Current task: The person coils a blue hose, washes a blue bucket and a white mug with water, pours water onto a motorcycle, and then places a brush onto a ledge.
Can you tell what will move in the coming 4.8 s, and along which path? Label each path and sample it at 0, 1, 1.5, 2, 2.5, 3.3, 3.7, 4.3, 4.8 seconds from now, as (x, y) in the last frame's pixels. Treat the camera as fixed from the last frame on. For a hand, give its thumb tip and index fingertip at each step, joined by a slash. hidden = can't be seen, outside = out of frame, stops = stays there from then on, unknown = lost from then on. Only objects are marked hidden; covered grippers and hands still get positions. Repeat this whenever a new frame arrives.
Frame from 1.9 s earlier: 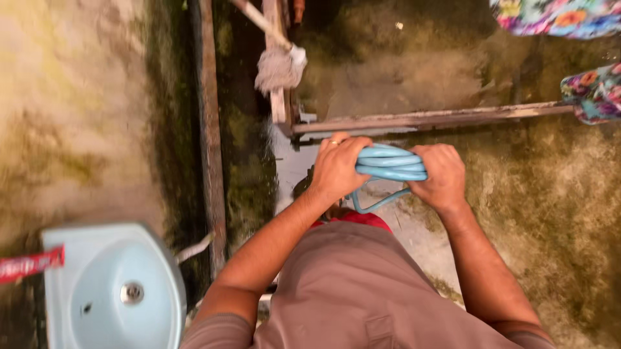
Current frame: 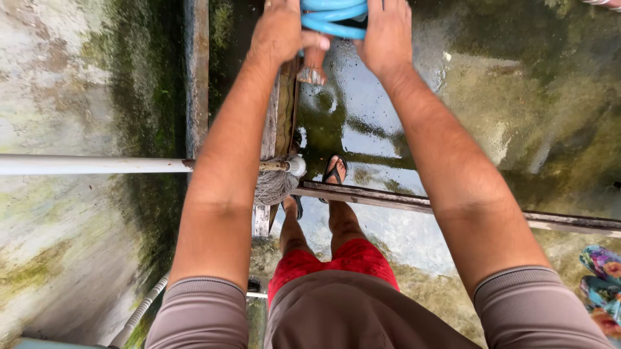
coiled blue hose: (333, 16) (328, 22) (339, 26) (334, 21) (330, 16) (336, 11) (331, 16) outside outside
left hand: (322, 46)/outside (300, 258)/(280, 234) (283, 307)/(265, 291) (288, 298)/(275, 284) (318, 252)/(309, 231) (315, 259)/(306, 238) (326, 240)/(319, 218) (313, 256)/(299, 236) outside
right hand: (359, 32)/outside (384, 3)/outside (376, 46)/(365, 51) unknown

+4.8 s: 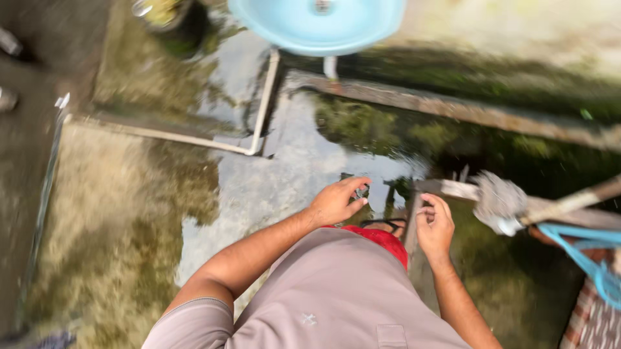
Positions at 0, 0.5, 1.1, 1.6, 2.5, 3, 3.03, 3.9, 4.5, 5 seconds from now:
silver bangle: hidden hidden hidden (154, 9) (154, 9) (154, 9) (154, 9) (154, 8) outside outside
left hand: (364, 202)/(368, 181) (216, 184)/(209, 167) (115, 131)/(111, 125) (45, 105)/(45, 100) outside outside outside (86, 16)/(93, 16) outside outside
right hand: (421, 211)/(422, 195) (271, 154)/(264, 143) (132, 67)/(128, 65) (72, 58)/(69, 56) outside outside outside (153, 18)/(157, 15) outside outside

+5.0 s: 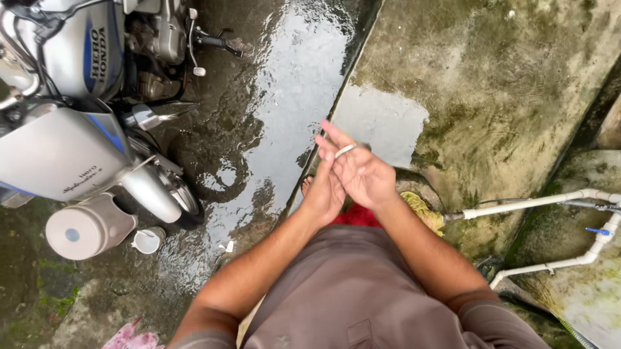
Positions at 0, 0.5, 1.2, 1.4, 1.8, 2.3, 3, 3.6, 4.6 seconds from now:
silver bangle: (344, 151) outside outside outside hidden hidden hidden hidden hidden
left hand: (328, 151)/(350, 145) (361, 6)/(365, 18) outside outside outside outside outside outside outside
right hand: (360, 165)/(339, 146) outside outside outside outside outside outside outside outside

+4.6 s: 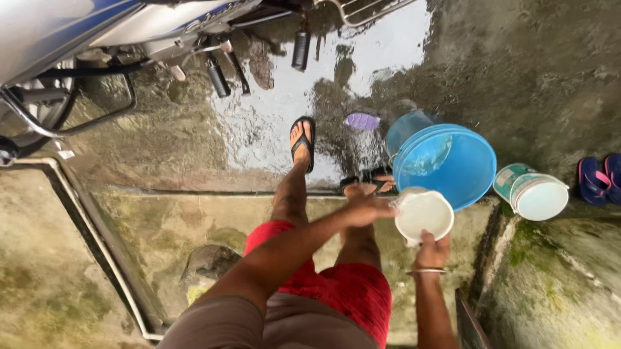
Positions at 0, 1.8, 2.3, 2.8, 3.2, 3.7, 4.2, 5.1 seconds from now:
white plastic mug: (424, 216) hidden (451, 172) (451, 304) (369, 129) (409, 223) (444, 221) hidden
left hand: (394, 206)/(393, 203) (395, 165)/(394, 149) (434, 157)/(433, 143) (435, 182)/(428, 172) (414, 49)/(399, 34) (274, 143)/(279, 127) (269, 186)/(258, 185) (372, 192)/(370, 181)
right hand: (425, 232)/(436, 219) (403, 154)/(404, 148) (441, 186)/(456, 173) (457, 324)/(471, 308) (382, 100)/(404, 100) (416, 211)/(435, 204) (450, 227)/(466, 211) (411, 164)/(416, 155)

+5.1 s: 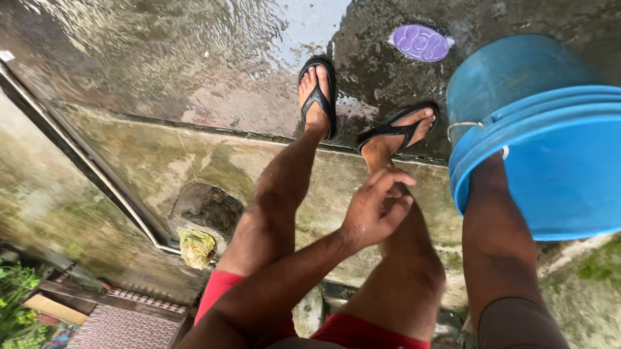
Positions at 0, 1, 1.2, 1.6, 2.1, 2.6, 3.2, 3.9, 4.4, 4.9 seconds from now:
blue bucket: (539, 141) (539, 141) (539, 141) (539, 141) (539, 141) (539, 141) (539, 141) (539, 141) outside hidden
white plastic mug: hidden outside (422, 286) outside (424, 327) (539, 242) (521, 241) outside outside hidden
left hand: (412, 202)/(415, 181) (316, 214)/(315, 174) (234, 125)/(227, 83) outside (166, 134)/(174, 130) (311, 168)/(307, 166) (399, 218)/(400, 206) (547, 339)/(556, 308) unknown
right hand: (487, 122)/(499, 106) outside (450, 239)/(500, 198) outside (418, 290)/(465, 298) (553, 266)/(604, 251) (526, 271)/(572, 254) outside outside unknown

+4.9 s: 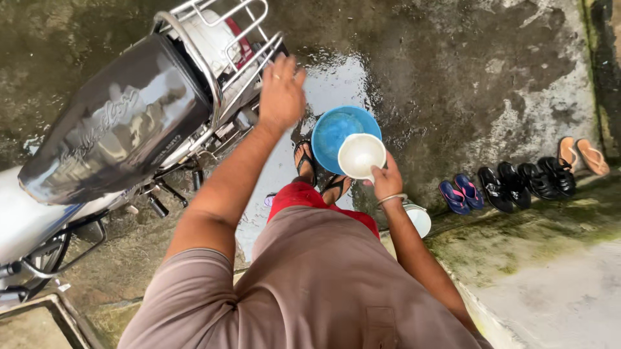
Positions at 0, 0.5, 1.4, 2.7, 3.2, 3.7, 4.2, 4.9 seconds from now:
white plastic mug: (362, 156) (345, 111) outside outside outside outside outside outside
left hand: (301, 93)/(301, 72) (277, 48)/(293, 21) (277, 14)/outside outside outside outside/(166, 8) outside/(172, 1) (89, 1)/(95, 23)
right hand: (373, 169)/(383, 150) (357, 116)/(364, 100) outside outside outside outside outside outside

